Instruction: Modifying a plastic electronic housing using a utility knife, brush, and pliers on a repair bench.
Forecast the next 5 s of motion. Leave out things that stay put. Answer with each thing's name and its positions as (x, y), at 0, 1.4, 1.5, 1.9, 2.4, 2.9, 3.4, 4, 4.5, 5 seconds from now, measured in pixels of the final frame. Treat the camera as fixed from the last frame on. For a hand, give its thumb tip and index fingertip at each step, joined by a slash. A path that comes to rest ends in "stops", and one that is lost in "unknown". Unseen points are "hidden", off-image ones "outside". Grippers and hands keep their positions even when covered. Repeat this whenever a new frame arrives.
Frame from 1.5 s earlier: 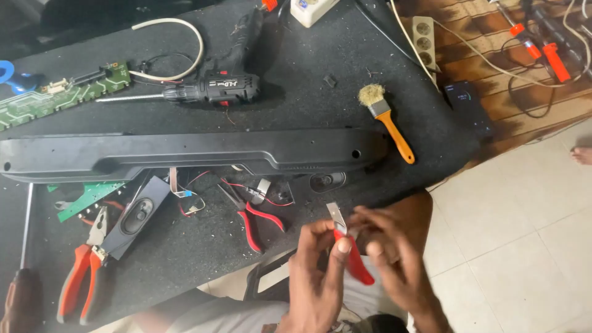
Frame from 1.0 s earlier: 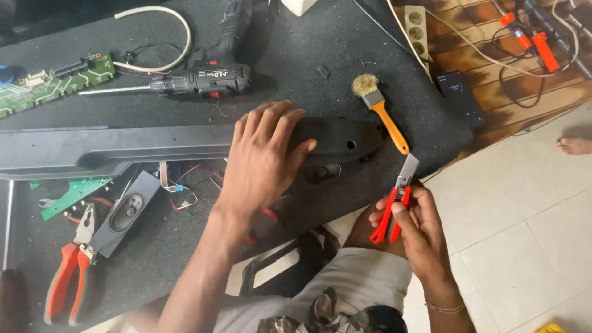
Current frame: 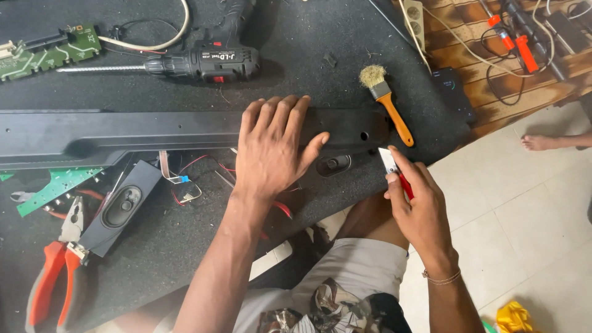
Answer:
red utility knife: (405, 186) (404, 178) (406, 179) (396, 181) (407, 178) (395, 181) (400, 179) (390, 180) (397, 184) (399, 180)
right hand: (392, 178)/(390, 149) (381, 164)/(385, 163) (386, 162)/(390, 161) (375, 166)/(379, 168) (387, 163)/(391, 164) (372, 168)/(376, 167) (378, 164)/(383, 164) (371, 167)/(374, 168) (374, 170)/(377, 169) (377, 165)/(382, 166)

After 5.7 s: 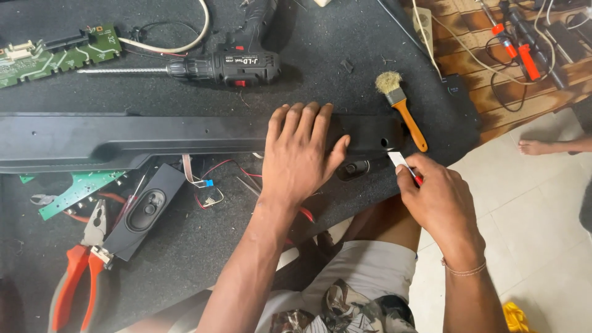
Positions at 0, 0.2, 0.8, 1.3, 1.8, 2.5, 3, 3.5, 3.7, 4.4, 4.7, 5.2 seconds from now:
red utility knife: (420, 183) (411, 184) (410, 184) (411, 183) (402, 185) (399, 186) (396, 186) (405, 186) (388, 187) (408, 185) (409, 184) (418, 190)
right hand: (400, 169)/(402, 171) (391, 171)/(393, 172) (392, 172)/(395, 176) (393, 171)/(395, 174) (386, 174)/(388, 177) (380, 173)/(383, 177) (377, 174)/(380, 177) (387, 172)/(389, 174) (374, 174)/(375, 177) (388, 172)/(389, 174) (389, 170)/(390, 173) (391, 177)/(390, 172)

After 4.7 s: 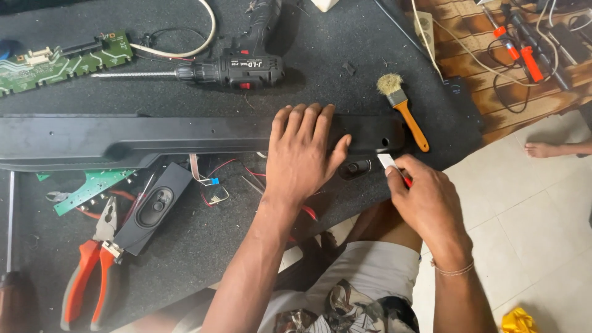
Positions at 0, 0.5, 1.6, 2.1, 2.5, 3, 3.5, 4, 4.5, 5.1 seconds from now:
red utility knife: (409, 184) (417, 189) (441, 172) (443, 172) stops
right hand: (388, 170)/(390, 174) (390, 177)/(390, 172) (390, 163)/(384, 161) (396, 163)/(386, 160) (394, 163)/(385, 158) (395, 165)/(387, 161) (396, 162)/(387, 160) (401, 163)/(391, 159) (403, 162)/(396, 162) (398, 162)/(392, 164)

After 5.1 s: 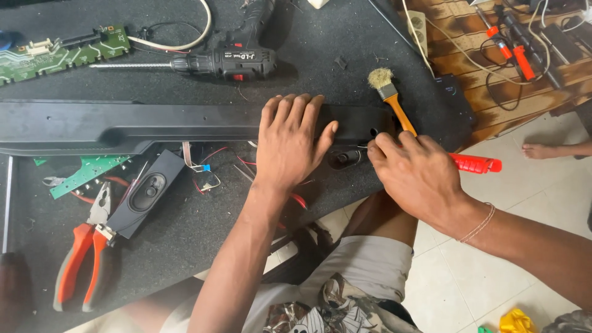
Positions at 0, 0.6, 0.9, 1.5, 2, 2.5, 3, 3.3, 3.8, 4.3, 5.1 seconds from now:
red utility knife: (433, 158) (422, 163) (422, 160) (448, 157) (455, 152) (410, 186) (429, 193) (448, 196) (381, 250) (321, 243) (226, 188)
long black plastic housing: (192, 126) (192, 127) (192, 127) (192, 125) (193, 126) (196, 126) (200, 125) (199, 126) (209, 127) (209, 127) (201, 124)
left hand: (338, 122)/(320, 99) (338, 123)/(320, 99) (337, 122)/(320, 99) (336, 121)/(320, 101) (336, 121)/(320, 100) (342, 122)/(325, 98) (341, 122)/(326, 97) (340, 121)/(324, 98) (344, 221)/(339, 192) (330, 260)/(320, 236) (230, 196)/(210, 170)
right hand: (387, 150)/(382, 152) (377, 155)/(374, 157) (375, 154)/(374, 157) (406, 143)/(393, 142) (414, 140)/(404, 141) (380, 177)/(388, 158) (395, 180)/(377, 152) (429, 169)/(422, 159) (376, 204)/(371, 210) (368, 193)/(349, 148) (335, 138)/(348, 105)

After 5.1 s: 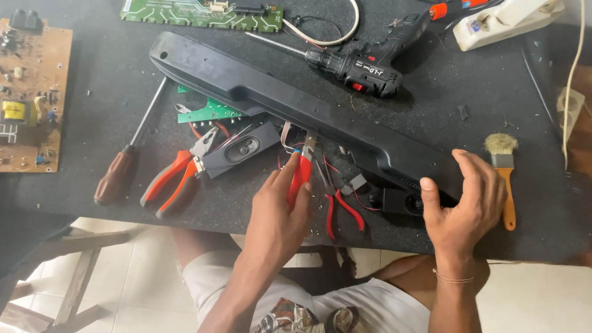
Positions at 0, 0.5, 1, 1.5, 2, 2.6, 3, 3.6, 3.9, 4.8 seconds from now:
red utility knife: (302, 176) (344, 193) (342, 209) (185, 174) (152, 118) (166, 119) (183, 128) (214, 156) (252, 188) (241, 187)
long black plastic housing: (310, 113) (306, 111) (303, 115) (292, 110) (288, 104) (287, 102) (287, 101) (281, 99) (274, 95) (335, 142)
left hand: (303, 185)/(296, 154) (343, 209)/(339, 172) (341, 230)/(341, 190) (190, 183)/(186, 154) (151, 116)/(153, 99) (164, 117)/(167, 101) (188, 129)/(194, 128) (216, 161)/(218, 138) (266, 197)/(255, 185) (254, 189)/(242, 207)
right hand: (426, 180)/(455, 154) (426, 180)/(454, 153) (417, 183)/(453, 155) (413, 158)/(427, 143) (374, 144)/(399, 130) (373, 145)/(396, 129) (374, 144)/(396, 129) (371, 148)/(400, 128) (360, 151)/(379, 122) (404, 173)/(431, 150)

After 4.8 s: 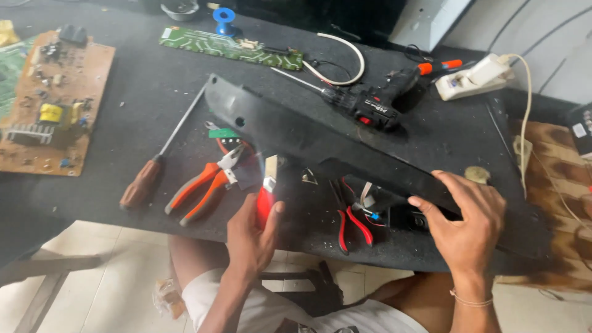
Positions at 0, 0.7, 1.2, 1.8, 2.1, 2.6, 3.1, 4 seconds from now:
red utility knife: (265, 202) (303, 224) (323, 205) (322, 198) (333, 204) (341, 207) stops
long black plastic housing: (356, 165) (367, 181) stops
left hand: (279, 203)/(264, 221) (310, 228)/(312, 228) (331, 211)/(322, 169) (326, 208)/(324, 165) (336, 218)/(335, 172) (341, 219)/(341, 176) stops
right hand: (411, 194)/(434, 176) (392, 203)/(412, 182) (371, 196)/(399, 172) stops

